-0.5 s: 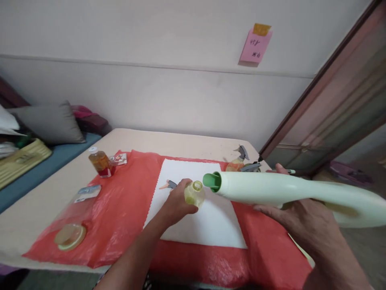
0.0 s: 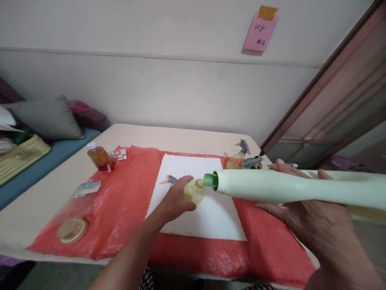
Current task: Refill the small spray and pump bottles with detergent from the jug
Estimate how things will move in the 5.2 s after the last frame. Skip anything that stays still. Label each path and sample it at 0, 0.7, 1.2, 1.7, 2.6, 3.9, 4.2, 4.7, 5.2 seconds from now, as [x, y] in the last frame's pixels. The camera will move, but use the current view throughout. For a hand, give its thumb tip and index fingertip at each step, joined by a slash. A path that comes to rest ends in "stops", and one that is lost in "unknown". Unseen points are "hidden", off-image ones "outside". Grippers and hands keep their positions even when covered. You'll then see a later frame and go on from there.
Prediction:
left hand: [193, 206]/[195, 181] [193, 210]/[197, 188] [193, 211]/[197, 187] [193, 211]/[198, 189] [191, 211]/[196, 190] [191, 212]/[196, 189] [189, 211]/[195, 190] [190, 212]/[195, 191] [190, 213]/[196, 193]
right hand: [258, 203]/[271, 168] [257, 202]/[268, 167] [258, 202]/[260, 171] [258, 200]/[259, 170] [258, 198]/[262, 168] [257, 198]/[264, 168] [258, 198]/[262, 171] stops

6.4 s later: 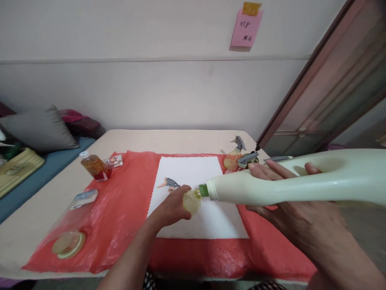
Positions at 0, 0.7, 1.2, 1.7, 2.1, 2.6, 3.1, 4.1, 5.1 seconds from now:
pale green detergent jug: [293, 184] [295, 183] [297, 184] [264, 175] [202, 163] [200, 162] stops
round translucent yellow bottle: [192, 201] [191, 202] [191, 201] [171, 188] [155, 178] [162, 178] [212, 190] [195, 199] [201, 194]
grey trigger spray head with tube: [170, 183] [170, 183] [170, 183] [170, 183] [170, 183] hidden hidden [125, 163] [171, 167]
right hand: [251, 193]/[248, 168] [251, 195]/[247, 168] [251, 192]/[248, 167] [238, 183]/[255, 155] [204, 158]/[206, 158] [199, 172]/[205, 166] [224, 191]/[212, 184] [206, 197]/[198, 189] [211, 196]/[209, 183]

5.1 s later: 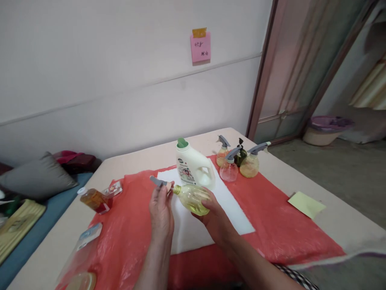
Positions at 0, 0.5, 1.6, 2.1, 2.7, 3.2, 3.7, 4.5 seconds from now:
round translucent yellow bottle: [194, 200] [192, 202] [194, 202] [191, 210] [190, 217] [184, 212] [190, 222] [193, 202]
grey trigger spray head with tube: [160, 182] [160, 182] [167, 184] [172, 180] [171, 181] [157, 182] [166, 183] [188, 177]
left hand: [165, 185]/[165, 184] [168, 185]/[167, 185] [175, 185]/[175, 186] [177, 187]/[178, 185] [179, 190]/[181, 189] [168, 186]/[172, 190] [176, 190]/[181, 192] [201, 210]/[190, 186]
right hand: [202, 199]/[200, 187] [199, 203]/[200, 190] [200, 202]/[201, 191] [200, 197]/[184, 208] [196, 203]/[180, 217] [191, 213]/[185, 202] [198, 205]/[180, 227] [202, 203]/[202, 186]

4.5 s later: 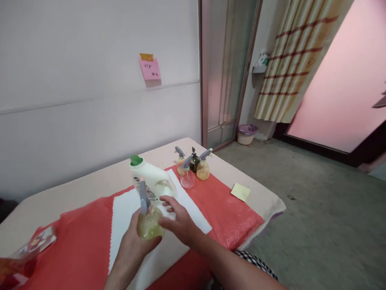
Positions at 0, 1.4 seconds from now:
round translucent yellow bottle: [150, 223] [194, 191]
grey trigger spray head with tube: [144, 197] [199, 174]
left hand: [159, 230]/[148, 206] [154, 242]/[152, 222]
right hand: [157, 222]/[158, 203] [191, 183]/[201, 175]

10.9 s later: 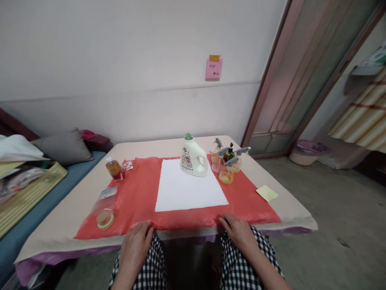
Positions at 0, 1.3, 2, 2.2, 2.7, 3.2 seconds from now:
left hand: [151, 227]/[152, 224] [176, 165]/[174, 176] [193, 174]/[183, 161] [183, 172]/[184, 168] [189, 173]/[176, 160] [188, 173]/[175, 160]
right hand: [221, 217]/[223, 224] [198, 171]/[202, 179] [195, 176]/[195, 163] [196, 175]/[194, 176] [208, 172]/[212, 156] [206, 172]/[209, 158]

